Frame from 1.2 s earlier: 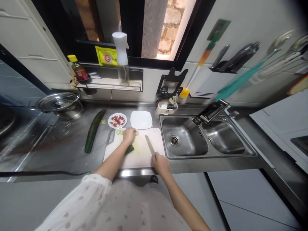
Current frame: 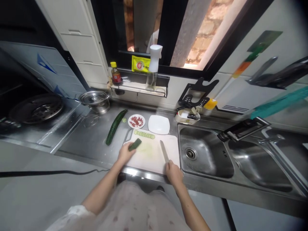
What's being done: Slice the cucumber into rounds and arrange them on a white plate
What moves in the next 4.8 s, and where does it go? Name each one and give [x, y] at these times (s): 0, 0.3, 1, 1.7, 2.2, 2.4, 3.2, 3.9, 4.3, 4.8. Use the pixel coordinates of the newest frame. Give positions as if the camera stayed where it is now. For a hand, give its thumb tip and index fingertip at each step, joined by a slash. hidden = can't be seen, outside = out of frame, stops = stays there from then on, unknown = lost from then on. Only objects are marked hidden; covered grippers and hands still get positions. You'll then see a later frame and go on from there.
kitchen knife with black handle: [165, 154] [165, 153] [165, 153] [165, 154] [165, 154] [165, 154] [151, 158] [150, 157] [149, 156] [148, 153]
partly cut cucumber: [131, 148] [121, 138] [120, 139] [119, 142] stops
round cucumber slice: [153, 137] [153, 137] [153, 137] [153, 137] [153, 138] [150, 139] [141, 145] stops
left hand: [134, 150]/[133, 143] [124, 139]/[121, 134] [124, 139]/[120, 135] [150, 138]/[151, 136] [151, 137]/[151, 136] [148, 138]/[147, 137] [138, 144]/[139, 143] stops
right hand: [169, 163]/[168, 166] [168, 163]/[168, 165] [168, 163]/[168, 166] [168, 164]/[168, 166] [168, 164]/[168, 166] [168, 164]/[168, 166] [157, 166]/[157, 167] [157, 167]/[155, 166] [157, 166]/[155, 165] [156, 162]/[153, 162]

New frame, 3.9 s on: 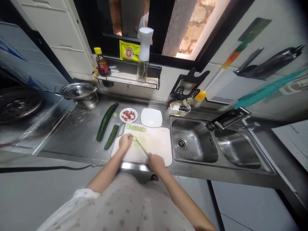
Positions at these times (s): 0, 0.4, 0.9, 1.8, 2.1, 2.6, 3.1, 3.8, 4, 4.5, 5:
kitchen knife with black handle: [144, 150] [143, 149] [142, 146] [142, 146] [142, 145] [141, 145] [145, 150] [156, 146] [159, 145] stops
round cucumber slice: [135, 139] [134, 138] [134, 139] [135, 138] [135, 139] [135, 139] [135, 138] [135, 139] [132, 134] [128, 131] [128, 132]
left hand: [131, 138]/[133, 136] [131, 138]/[132, 137] [131, 137]/[132, 137] [131, 137]/[133, 137] [131, 137]/[133, 137] [131, 137]/[133, 137] [131, 137]/[133, 137] [133, 138]/[133, 137] [131, 134]/[130, 133] [126, 131]/[127, 131] [140, 131]/[141, 129]
right hand: [151, 158]/[149, 158] [151, 157]/[149, 157] [149, 154]/[147, 154] [149, 153]/[147, 153] [149, 150]/[148, 151] [150, 152]/[147, 152] [153, 157]/[151, 157] [160, 156]/[160, 155] [163, 156]/[162, 158] stops

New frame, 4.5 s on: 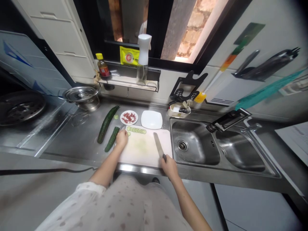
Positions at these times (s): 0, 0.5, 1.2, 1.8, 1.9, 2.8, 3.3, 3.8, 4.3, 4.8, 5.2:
kitchen knife with black handle: [159, 148] [160, 147] [160, 147] [149, 152] [148, 152] [146, 154] [145, 153] stops
round cucumber slice: [144, 132] [144, 132] [144, 134] [138, 140] stops
left hand: [126, 133]/[127, 133] [140, 133]/[141, 131] [142, 133]/[142, 133] [134, 138]/[136, 137] stops
right hand: [163, 158]/[163, 160] [163, 157]/[164, 159] [163, 157]/[164, 158] [155, 161]/[156, 162] [154, 162]/[155, 162] [152, 165]/[153, 165] [151, 164]/[152, 164] stops

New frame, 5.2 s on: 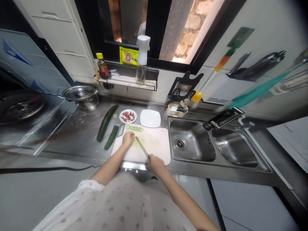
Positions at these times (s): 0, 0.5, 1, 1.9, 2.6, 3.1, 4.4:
kitchen knife with black handle: [143, 149] [144, 147] [146, 152] [155, 146] [155, 146] [155, 147] [148, 149]
round cucumber slice: [136, 138] [136, 139] [137, 138] [128, 135] [127, 134] [127, 134] hidden
round cucumber slice: hidden hidden [141, 129] [141, 129] [141, 129] [141, 129] [137, 137]
left hand: [132, 136]/[134, 135] [132, 136]/[134, 135] [133, 137]/[135, 135] [126, 135]/[127, 135] [132, 132]/[134, 130] [140, 130]/[141, 128] [134, 134]/[135, 135]
right hand: [149, 159]/[150, 160] [151, 155]/[151, 156] [152, 162]/[153, 162] [159, 156]/[160, 157] [159, 156]/[160, 158] [159, 156]/[160, 158] [153, 159]/[155, 160]

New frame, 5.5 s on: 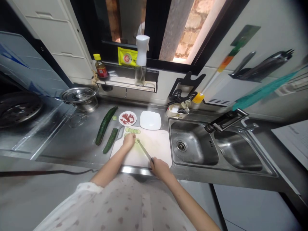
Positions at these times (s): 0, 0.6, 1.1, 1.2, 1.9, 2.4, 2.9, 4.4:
round cucumber slice: [137, 140] [137, 140] [137, 140] [137, 140] [137, 140] [136, 140] [137, 141] [126, 140]
left hand: [134, 138]/[135, 138] [134, 137]/[135, 138] [134, 138]/[135, 137] [134, 137]/[135, 137] [133, 137]/[135, 138] [134, 138]/[135, 138] [134, 137]/[135, 138] [124, 139]/[124, 138]

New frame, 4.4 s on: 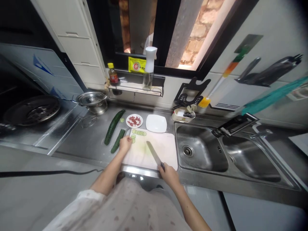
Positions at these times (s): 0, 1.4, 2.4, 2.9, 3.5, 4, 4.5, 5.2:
round cucumber slice: [145, 134] [145, 135] [144, 142] stops
left hand: [131, 140]/[131, 140] [143, 134]/[144, 133] [140, 142]/[142, 140] stops

